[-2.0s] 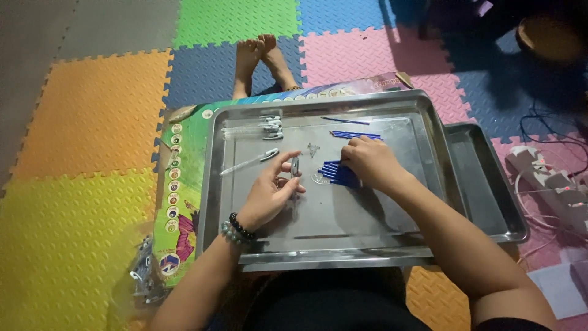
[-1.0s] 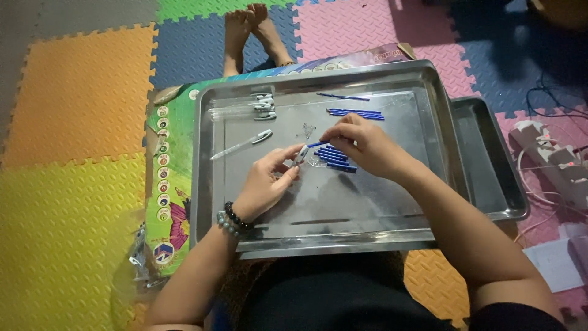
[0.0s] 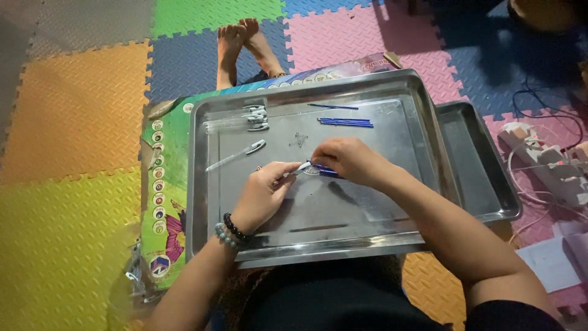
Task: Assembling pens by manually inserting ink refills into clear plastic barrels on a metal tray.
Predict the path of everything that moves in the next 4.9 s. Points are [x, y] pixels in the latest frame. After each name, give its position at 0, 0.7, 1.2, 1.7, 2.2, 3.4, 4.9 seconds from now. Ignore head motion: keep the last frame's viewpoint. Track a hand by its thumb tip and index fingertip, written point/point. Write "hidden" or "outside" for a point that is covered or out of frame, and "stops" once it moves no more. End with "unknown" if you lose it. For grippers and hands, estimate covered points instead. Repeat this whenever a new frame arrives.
clear pen barrel with white clip: [290, 174] [289, 173] [290, 163] [265, 158] hidden hidden hidden
clear pen barrel with white clip: [236, 156] [236, 156] [236, 156] [236, 156] [236, 156] [285, 160] [278, 157]
left hand: [293, 177]/[301, 166] [292, 176]/[298, 162] [283, 170]/[288, 163] [252, 174]/[261, 160] [135, 251]/[137, 255] [274, 172]/[282, 163] [268, 172]/[277, 158]
right hand: [317, 160]/[315, 160] [314, 160]/[312, 157] [321, 148]/[318, 148] [322, 146]/[316, 143] [343, 108]/[339, 105] [317, 144]/[314, 138] [340, 122]/[340, 119]

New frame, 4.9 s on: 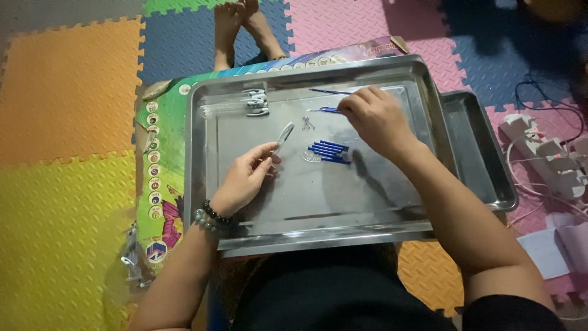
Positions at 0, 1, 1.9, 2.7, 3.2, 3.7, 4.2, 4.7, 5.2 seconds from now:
clear pen barrel with white clip: [278, 144] [282, 148] [288, 155] [279, 160] [286, 153] [290, 157] [291, 156] [290, 160] [120, 212]
short blue pen plunger: hidden hidden [311, 129] [316, 124] [314, 127] [318, 138] [317, 140] [313, 146] hidden
thin blue ink refill: [331, 110] [291, 130] hidden hidden hidden hidden hidden hidden hidden
left hand: [268, 160]/[277, 146] [274, 163]/[286, 151] [278, 170]/[288, 156] [277, 165]/[286, 152] [276, 168]/[287, 152] [277, 170]/[288, 156] [278, 170]/[287, 156] [277, 172]/[288, 160] [117, 229]/[120, 221]
right hand: [343, 109]/[343, 106] [341, 130]/[338, 129] [322, 129]/[313, 125] [334, 121]/[328, 116] [329, 122]/[324, 117] [323, 130]/[324, 126] [322, 137]/[320, 131] [321, 144]/[315, 141] [327, 118]/[322, 116]

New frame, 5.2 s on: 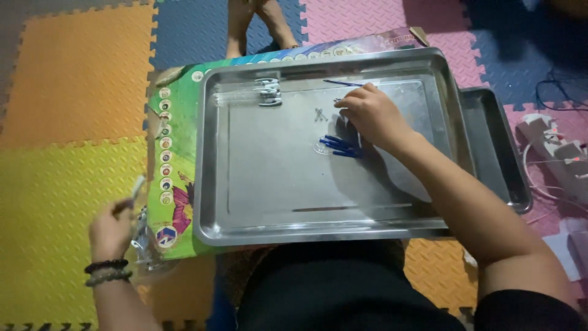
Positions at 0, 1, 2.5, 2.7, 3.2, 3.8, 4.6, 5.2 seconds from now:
clear pen barrel with white clip: hidden [242, 108] [300, 144] [290, 137] [301, 136] [305, 147] [293, 138] [301, 147]
thin blue ink refill: hidden hidden hidden hidden hidden hidden [344, 95] [342, 110]
left hand: [129, 213]/[132, 205] [224, 115]/[238, 103] [292, 152]/[297, 145] [293, 148]/[292, 133] [305, 150]/[304, 135] [302, 157]/[305, 142] [293, 147]/[295, 132] [300, 156]/[304, 139]
right hand: [341, 110]/[337, 108] [345, 116]/[344, 111] [332, 119]/[328, 114] [329, 122]/[322, 118] [333, 104]/[330, 100] [323, 125]/[320, 120] [357, 94]/[356, 91] [345, 105]/[336, 105]

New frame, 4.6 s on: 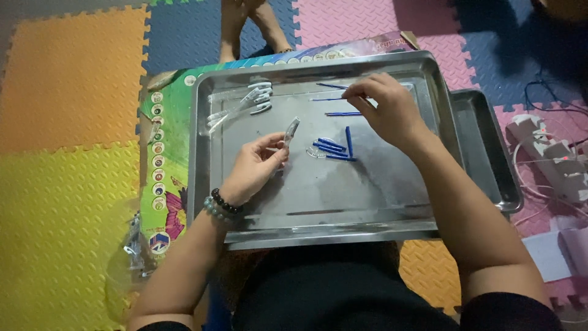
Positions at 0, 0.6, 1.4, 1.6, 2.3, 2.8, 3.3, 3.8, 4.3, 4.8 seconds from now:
clear pen barrel with white clip: [286, 143] [294, 151] [292, 147] [296, 151] [300, 150] [296, 149] [296, 150] [145, 154] hidden hidden
short blue pen plunger: [349, 142] [349, 142] [332, 131] [326, 132] [324, 117] [321, 128] [315, 133] hidden hidden hidden
thin blue ink refill: [336, 99] [334, 115] hidden hidden hidden hidden hidden hidden hidden hidden
left hand: [286, 152]/[288, 136] [293, 160]/[297, 143] [291, 158]/[293, 141] [293, 160]/[295, 143] [297, 162]/[301, 144] [293, 158]/[296, 146] [292, 158]/[296, 148] [158, 174]/[150, 157] [146, 148]/[142, 138] [249, 132]/[259, 120]
right hand: [349, 99]/[348, 95] [337, 110]/[328, 109] [334, 133]/[328, 127] [332, 141]/[320, 122] [326, 123]/[324, 104] [327, 130]/[321, 123] [321, 133]/[314, 130] [318, 146]/[319, 147] [320, 149]/[319, 145] [334, 110]/[333, 107]

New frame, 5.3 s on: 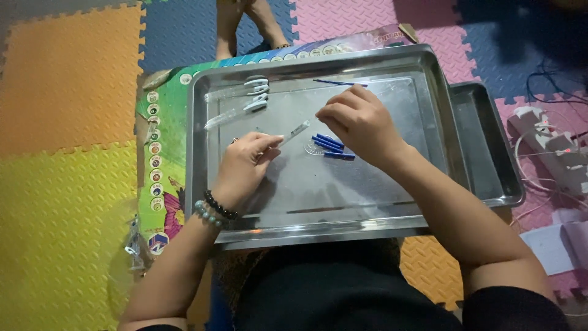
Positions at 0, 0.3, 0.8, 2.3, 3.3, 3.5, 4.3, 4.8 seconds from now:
clear pen barrel with white clip: [285, 138] [287, 141] [278, 132] [280, 145] [281, 146] [283, 147] [291, 152] [291, 153]
short blue pen plunger: [339, 155] [339, 155] [339, 155] [339, 155] [319, 131] [310, 127] [312, 139] [312, 139]
thin blue ink refill: hidden hidden [349, 110] [320, 123] hidden hidden hidden hidden
left hand: [277, 150]/[284, 139] [278, 152]/[282, 141] [276, 150]/[277, 133] [278, 156]/[279, 140] [284, 159]/[285, 143] [283, 159]/[286, 144] [287, 160]/[291, 148] [286, 163]/[289, 150]
right hand: [319, 116]/[318, 112] [316, 121]/[316, 120] [363, 110]/[361, 105] [332, 119]/[328, 114] [336, 141]/[333, 133] [327, 130]/[322, 123] [312, 137]/[313, 130] [317, 137]/[317, 135]

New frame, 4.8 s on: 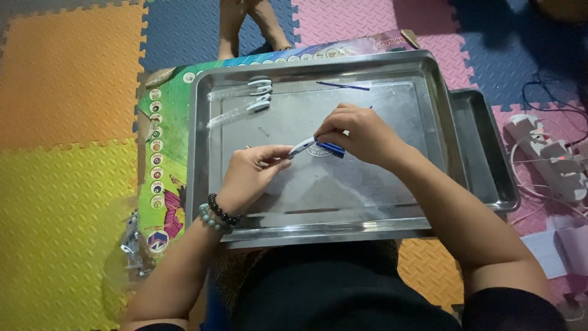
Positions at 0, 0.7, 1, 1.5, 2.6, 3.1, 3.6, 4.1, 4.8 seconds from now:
clear pen barrel with white clip: [293, 153] [291, 155] [290, 156] [124, 178] hidden hidden hidden hidden hidden
clear pen barrel with white clip: hidden hidden hidden hidden [236, 116] [294, 146] [294, 149] [287, 142] [289, 145]
clear pen barrel with white clip: hidden hidden hidden hidden [241, 107] [234, 123] stops
thin blue ink refill: [355, 116] [355, 116] [355, 116] [355, 116] [355, 116] [355, 116] [355, 116] [353, 124] [340, 119]
left hand: [289, 162]/[292, 149] [287, 165]/[291, 153] [286, 168]/[290, 154] [133, 191]/[126, 171] [233, 124]/[238, 108] [287, 159]/[294, 142] [287, 161]/[295, 145] [283, 157]/[287, 139] [284, 158]/[289, 141]
right hand: [320, 137]/[320, 135] [314, 141]/[316, 138] [312, 140]/[315, 140] [302, 138]/[298, 135] [345, 132]/[344, 130] [325, 133]/[325, 130] [324, 136]/[324, 131] [356, 116]/[353, 114] [348, 116]/[347, 114]

